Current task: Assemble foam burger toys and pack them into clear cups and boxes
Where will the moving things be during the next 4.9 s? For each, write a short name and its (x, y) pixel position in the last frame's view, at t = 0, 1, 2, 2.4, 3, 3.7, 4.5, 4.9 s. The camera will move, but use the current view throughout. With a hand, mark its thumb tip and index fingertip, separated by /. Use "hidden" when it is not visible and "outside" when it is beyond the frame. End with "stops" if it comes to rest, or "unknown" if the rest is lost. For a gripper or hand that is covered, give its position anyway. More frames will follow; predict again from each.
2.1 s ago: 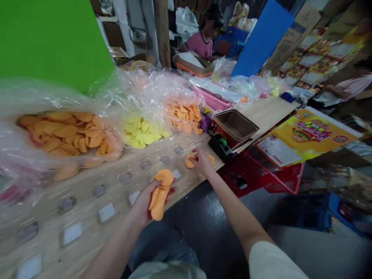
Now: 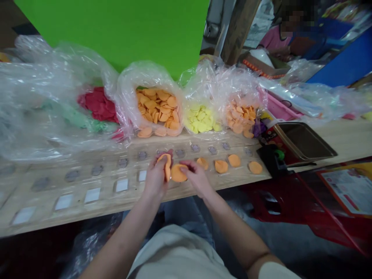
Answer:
handful of orange foam discs: hidden hidden hidden hidden hidden (91, 165) (43, 226) (7, 246)
orange foam disc: (179, 173) (185, 168) (186, 171) stops
orange foam disc: hidden (166, 170) (142, 175) (165, 172) stops
left hand: (167, 157)/(165, 154) (156, 185)/(166, 171) (137, 192)/(142, 176) (126, 155)/(131, 147) (125, 133)/(126, 129) (76, 158)/(89, 151) (50, 221)/(59, 213) (14, 226)/(29, 222)
right hand: (183, 166)/(181, 161) (181, 176)/(181, 169) (148, 160)/(146, 157) (142, 121)/(147, 116) (145, 128)/(148, 125) (158, 133)/(153, 133) (107, 191)/(104, 187) (75, 196)/(79, 185)

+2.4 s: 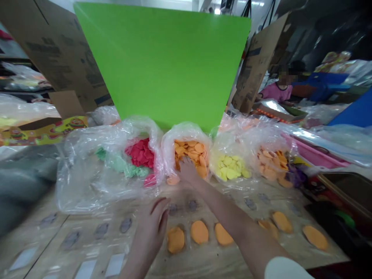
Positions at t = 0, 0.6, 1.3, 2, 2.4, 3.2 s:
handful of orange foam discs: hidden hidden (133, 226) outside outside outside
orange foam disc: hidden hidden hidden (130, 274) (124, 276) outside
left hand: (165, 213)/(169, 202) (166, 187)/(164, 181) (124, 218)/(133, 207) outside outside outside
right hand: (175, 169)/(179, 163) (177, 175)/(179, 171) (189, 182)/(184, 181) (140, 264)/(137, 256) (110, 270)/(114, 252) outside/(76, 277)

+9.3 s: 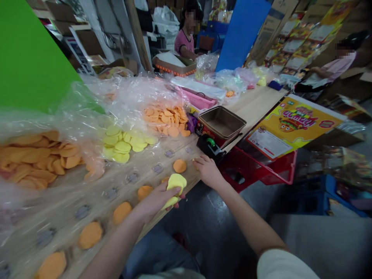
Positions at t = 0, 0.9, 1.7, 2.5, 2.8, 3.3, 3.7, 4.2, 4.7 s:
handful of yellow foam discs: (174, 188) (170, 192) (172, 192) (167, 184) (133, 193) hidden hidden hidden hidden
handful of yellow foam discs: hidden hidden hidden hidden hidden hidden hidden (120, 146) (90, 197)
left hand: (183, 188)/(181, 188) (179, 191)/(180, 190) (180, 192)/(181, 189) (169, 182)/(169, 180) (136, 182)/(143, 182) (131, 203)/(132, 192) (148, 219)/(149, 197) (121, 223)/(128, 208) (88, 198)/(97, 189)
right hand: (198, 167)/(192, 164) (202, 162)/(200, 159) (181, 171)/(181, 173) (180, 165)/(180, 163) (164, 181)/(163, 176) (145, 193)/(143, 190) (137, 167)/(133, 166) (118, 151)/(117, 150) (100, 190)/(99, 184)

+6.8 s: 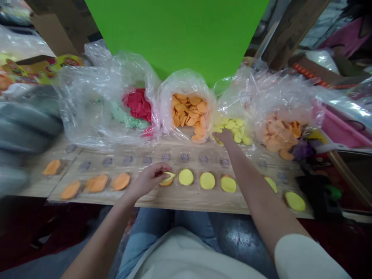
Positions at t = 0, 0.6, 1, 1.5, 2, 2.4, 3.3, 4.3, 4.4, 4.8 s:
handful of yellow foam discs: hidden (225, 130) (183, 166) (126, 203) (91, 194) (92, 195) (67, 197) (29, 200) hidden hidden
yellow foam disc: (167, 177) (166, 172) (149, 183) stops
left hand: (168, 173)/(170, 169) (169, 188)/(168, 172) (167, 153)/(190, 153) (121, 185)/(136, 183) (92, 188)/(102, 181) (92, 186)/(104, 182) (68, 189)/(82, 183) (36, 195)/(40, 194) (25, 200)/(32, 199) outside
right hand: (214, 133)/(218, 132) (227, 128)/(228, 127) (187, 159)/(187, 145) (130, 189)/(127, 183) (138, 181)/(136, 177) (110, 182)/(115, 182) (88, 185)/(90, 177) (60, 192)/(60, 189) (50, 193)/(49, 192) (55, 194)/(58, 193)

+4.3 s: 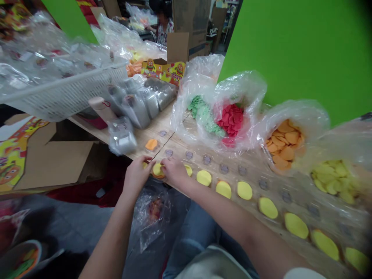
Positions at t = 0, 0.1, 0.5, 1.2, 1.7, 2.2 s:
yellow foam disc: hidden (136, 169) (133, 177) (149, 143) (158, 140) (168, 136)
left hand: (152, 164)/(151, 163) (146, 165)/(145, 165) (135, 167)/(134, 162) (140, 154)/(139, 150) unknown
right hand: (163, 168)/(162, 165) (160, 167)/(158, 165) (161, 168)/(161, 168) (153, 141)/(150, 139) (157, 140)/(158, 140) (293, 170)/(286, 163)

